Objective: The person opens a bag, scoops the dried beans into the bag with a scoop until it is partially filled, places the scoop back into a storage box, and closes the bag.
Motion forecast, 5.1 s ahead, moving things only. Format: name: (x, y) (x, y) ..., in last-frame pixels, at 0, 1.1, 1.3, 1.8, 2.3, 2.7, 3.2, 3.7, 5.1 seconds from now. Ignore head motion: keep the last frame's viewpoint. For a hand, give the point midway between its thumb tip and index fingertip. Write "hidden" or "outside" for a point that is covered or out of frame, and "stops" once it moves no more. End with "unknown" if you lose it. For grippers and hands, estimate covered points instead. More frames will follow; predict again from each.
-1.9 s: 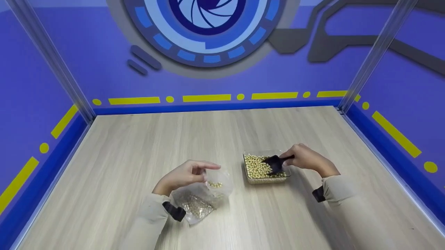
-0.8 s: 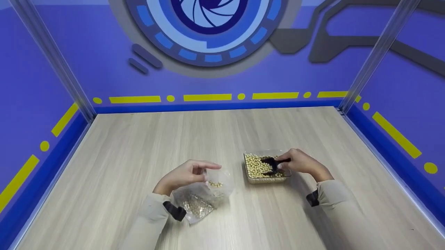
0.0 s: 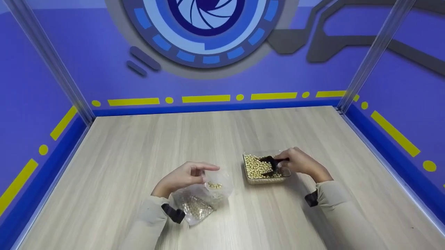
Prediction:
black plastic scoop: (269, 164) (267, 164) (267, 164) (268, 164) (267, 163) (267, 163) (266, 162) (266, 162) (263, 156)

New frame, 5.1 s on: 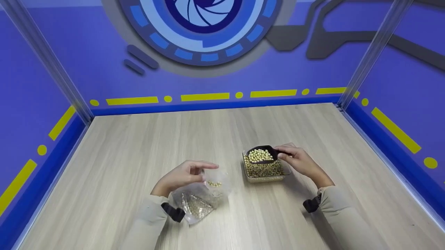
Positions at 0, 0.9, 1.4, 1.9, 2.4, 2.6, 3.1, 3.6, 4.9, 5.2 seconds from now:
black plastic scoop: (263, 154) (246, 162) (239, 166) (236, 168) stops
right hand: (278, 155) (261, 160) (254, 164) (251, 164) (250, 163) stops

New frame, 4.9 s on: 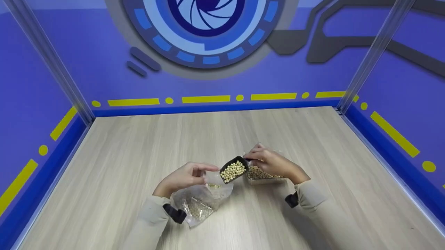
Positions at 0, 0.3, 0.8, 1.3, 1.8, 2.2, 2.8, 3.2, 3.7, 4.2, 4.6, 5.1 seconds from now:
black plastic scoop: (235, 169) (235, 169) (234, 168) (235, 168) (235, 168) (235, 169) (236, 167) (242, 164) (247, 162) (260, 158) (271, 156) (281, 156)
clear plastic bag: (202, 200) (202, 200) (202, 200) (202, 200) (202, 200) (202, 200) (201, 199) (199, 197) (196, 193) stops
left hand: (215, 178) (215, 178) (215, 178) (215, 178) (215, 178) (216, 178) (214, 176) (210, 173) stops
right hand: (249, 164) (249, 163) (249, 163) (248, 163) (248, 163) (248, 163) (250, 162) (255, 160) (262, 159) (274, 156) (284, 155) (292, 153)

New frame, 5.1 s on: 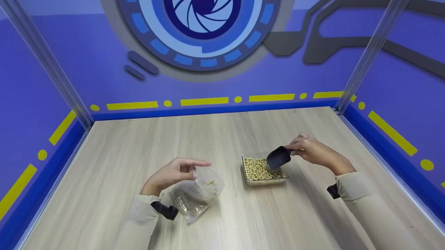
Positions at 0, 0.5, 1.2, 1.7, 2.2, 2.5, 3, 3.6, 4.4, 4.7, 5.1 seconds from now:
black plastic scoop: (280, 157) (281, 159) (280, 160) (276, 161) (274, 162) (273, 163) (272, 163) (271, 163) (270, 163) (269, 164) (265, 165)
right hand: (290, 153) (290, 156) (288, 157) (283, 159) (283, 159) (283, 160) (281, 160) (280, 160) (280, 161) (278, 163) (272, 165)

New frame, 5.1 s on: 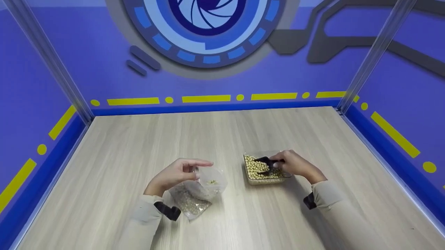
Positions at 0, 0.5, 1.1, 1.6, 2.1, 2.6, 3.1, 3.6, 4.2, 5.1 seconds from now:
black plastic scoop: (266, 164) (265, 165) (265, 164) (265, 164) (266, 164) (266, 164) (266, 163) (266, 161) (263, 157) (245, 159)
right hand: (274, 164) (272, 166) (272, 165) (274, 164) (275, 163) (278, 163) (278, 162) (279, 160) (277, 157) (259, 157)

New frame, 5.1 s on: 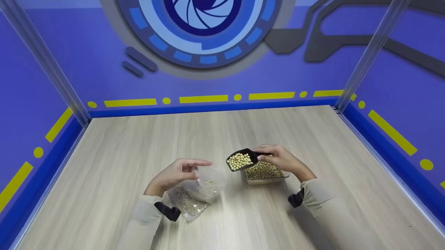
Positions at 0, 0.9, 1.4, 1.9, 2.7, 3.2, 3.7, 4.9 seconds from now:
black plastic scoop: (243, 159) (227, 166) stops
right hand: (256, 157) (241, 162) (240, 162) stops

